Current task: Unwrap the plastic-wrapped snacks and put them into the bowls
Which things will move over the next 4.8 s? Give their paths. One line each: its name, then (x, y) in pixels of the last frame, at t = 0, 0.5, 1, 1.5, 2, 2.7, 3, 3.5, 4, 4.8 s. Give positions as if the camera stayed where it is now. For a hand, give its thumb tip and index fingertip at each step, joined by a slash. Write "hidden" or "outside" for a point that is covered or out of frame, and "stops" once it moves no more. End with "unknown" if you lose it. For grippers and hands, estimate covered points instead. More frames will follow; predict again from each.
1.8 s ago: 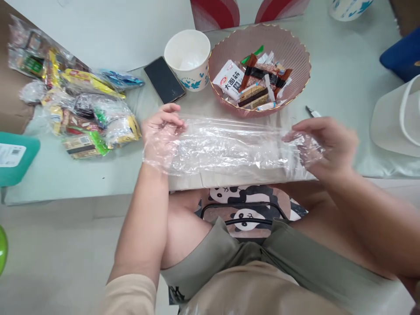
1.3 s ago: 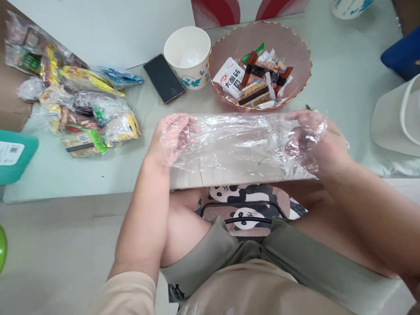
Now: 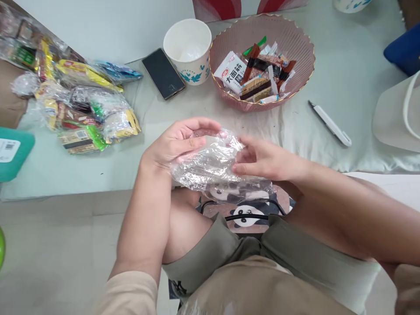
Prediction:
clear plastic wrap sheet: (217, 164) (245, 108) (259, 99) (272, 97) (271, 115) (267, 129) (260, 142) (238, 129) (246, 113) (244, 134)
left hand: (214, 142)/(218, 130) (226, 132)/(236, 130) (242, 134)/(219, 141) (235, 152)/(225, 143) (239, 146)/(223, 137) (241, 155)/(232, 154) (229, 141)/(232, 121) (217, 115)/(222, 134) (224, 139)/(220, 136) (217, 129)/(208, 108)
right hand: (228, 176)/(230, 159) (255, 130)/(258, 133) (267, 115)/(269, 125) (274, 109)/(274, 119) (268, 112)/(279, 122) (268, 117)/(279, 122) (260, 130)/(267, 133) (245, 138)/(251, 148) (262, 135)/(292, 85) unknown

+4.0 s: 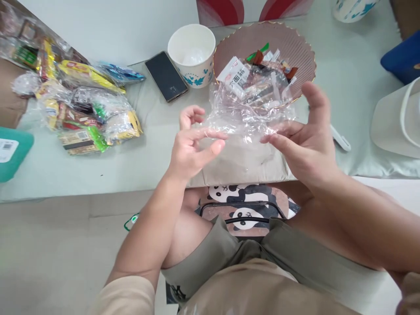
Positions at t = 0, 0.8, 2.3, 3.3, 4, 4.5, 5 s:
clear plastic wrap sheet: (249, 118) (248, 138) (242, 142) (238, 154) (223, 113) hidden hidden
left hand: (228, 143)/(224, 140) (221, 134)/(212, 112) (215, 125)/(216, 134) (239, 159)/(243, 145) (204, 117)/(204, 115) (185, 100)/(191, 111) (203, 118)/(198, 129)

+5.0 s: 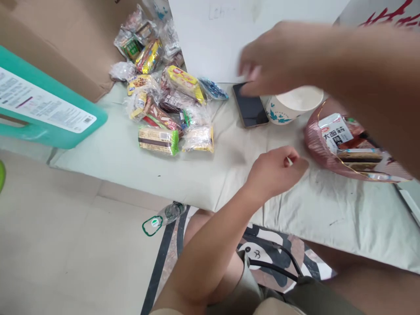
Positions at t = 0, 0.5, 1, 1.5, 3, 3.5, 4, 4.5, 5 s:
yellow snack packets: (198, 138) (194, 146) (304, 203) (328, 207) (333, 188) (331, 171) (351, 198) (350, 206) (313, 193)
clear plastic wrap sheet: (196, 137) (193, 146) (306, 203) (329, 206) (337, 189) (332, 169) (360, 200) (412, 220) (356, 215)
plastic-wrapped green, white and blue snack bundle: (194, 116) (191, 122) (328, 186) (375, 202) stops
white utility knife: (410, 205) (410, 205) (410, 205) (410, 205) (357, 226) outside outside outside outside
left hand: (304, 161)/(295, 169) (305, 228)/(293, 221) outside (330, 220)/(327, 191) (343, 207)/(332, 175) (328, 177)/(314, 157) (357, 212)/(344, 180) (375, 224)/(340, 183) (303, 191)/(308, 174)

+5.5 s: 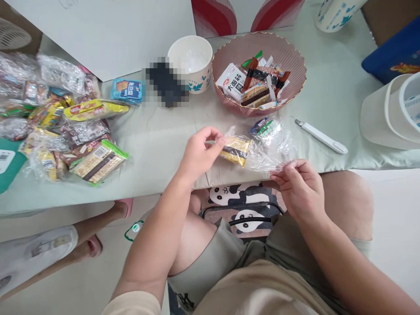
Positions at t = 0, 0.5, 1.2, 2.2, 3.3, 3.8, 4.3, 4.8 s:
yellow snack packets: (235, 150) (240, 159) (242, 143) (241, 145) (223, 158) (251, 168) (275, 43) (278, 42)
clear plastic wrap sheet: (257, 157) (265, 159) (265, 147) (270, 151) (215, 184) (211, 160) (225, 173) (221, 164)
left hand: (224, 139)/(221, 142) (220, 152)/(217, 146) (205, 130)/(203, 131) (187, 126)/(185, 141) (204, 139)/(208, 130) (201, 125)/(200, 135) (202, 125)/(201, 137) (196, 123)/(197, 132)
right hand: (286, 164)/(287, 169) (295, 168)/(303, 158) (309, 147)/(299, 152) (340, 154)/(323, 161) (229, 174)/(218, 152) (244, 181)/(235, 145) (270, 51)/outside (271, 174)/(280, 148)

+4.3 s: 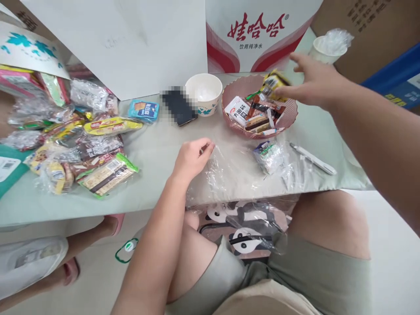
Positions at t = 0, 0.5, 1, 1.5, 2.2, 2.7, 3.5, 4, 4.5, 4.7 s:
clear plastic wrap sheet: (233, 188) (230, 180) (287, 171) (256, 167) (255, 152) (254, 163) (255, 174) (253, 172) (246, 173) (235, 179)
left hand: (214, 144)/(211, 154) (211, 143)/(209, 150) (208, 174)/(210, 151) (219, 142)/(208, 144) (220, 152)/(219, 146) (217, 145)/(212, 149) (213, 150)/(216, 153) (225, 160)/(222, 144) (224, 170)/(230, 140) (222, 178)/(229, 151)
right hand: (272, 91)/(283, 57) (275, 191)/(281, 168) (335, 149)/(351, 149) (295, 170)/(296, 166) (308, 154)/(304, 153) (299, 163)/(300, 173) (300, 166)/(289, 175) (301, 166)/(297, 163) (288, 168)/(292, 140) (249, 178)/(241, 157)

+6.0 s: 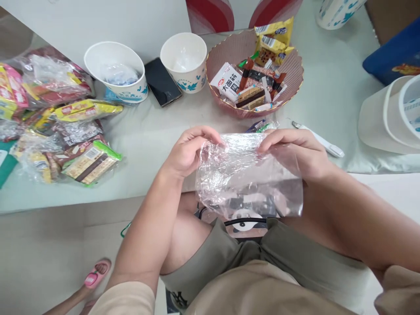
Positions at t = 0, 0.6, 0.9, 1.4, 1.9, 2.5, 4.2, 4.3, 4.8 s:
clear plastic wrap sheet: (248, 173) (240, 147) (247, 142) (249, 153) (246, 165) (247, 154) hidden hidden hidden
plastic-wrapped green, white and blue snack bundle: (262, 128) (262, 128) (262, 128) (262, 128) (262, 128) (262, 128) (262, 128) (262, 128) (260, 137)
left hand: (215, 139)/(214, 143) (222, 139)/(218, 113) (233, 149)/(235, 142) (219, 140)/(216, 139) (226, 160)/(221, 151) (242, 153)/(247, 138) (195, 113)/(195, 127) (195, 113)/(194, 127) (253, 148)/(245, 136)
right hand: (264, 145)/(259, 154) (256, 145)/(261, 122) (264, 140)/(263, 125) (267, 132)/(265, 134) (251, 162)/(247, 152) (247, 160)/(239, 156) unknown

